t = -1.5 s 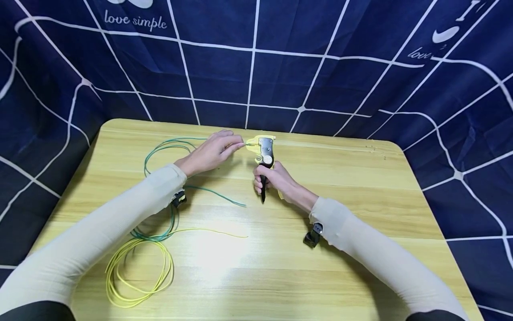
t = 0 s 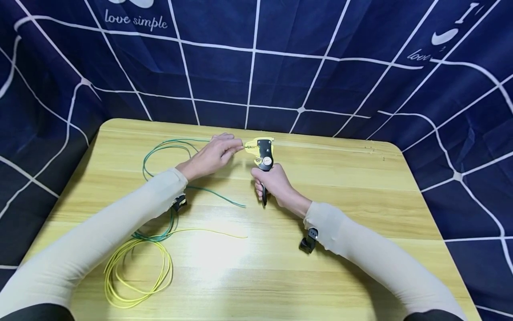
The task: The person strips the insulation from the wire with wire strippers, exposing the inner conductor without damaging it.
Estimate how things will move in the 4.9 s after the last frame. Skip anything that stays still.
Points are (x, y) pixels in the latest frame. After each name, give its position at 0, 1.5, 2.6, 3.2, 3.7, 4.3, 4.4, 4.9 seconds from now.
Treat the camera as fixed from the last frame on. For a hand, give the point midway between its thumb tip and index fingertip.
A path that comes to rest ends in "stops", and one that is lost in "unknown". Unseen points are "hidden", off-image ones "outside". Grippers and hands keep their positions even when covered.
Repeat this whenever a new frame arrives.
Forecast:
yellow and black wire stripper: (265, 160) (266, 160) (279, 170) (288, 178) (296, 187) (311, 192) (313, 192) (318, 196)
left hand: (247, 151) (244, 151) (242, 152) (239, 157) (238, 155) (241, 174) (241, 179) (236, 195)
right hand: (263, 179) (260, 174) (280, 176) (293, 181) (302, 188) (319, 193) (322, 193) (329, 197)

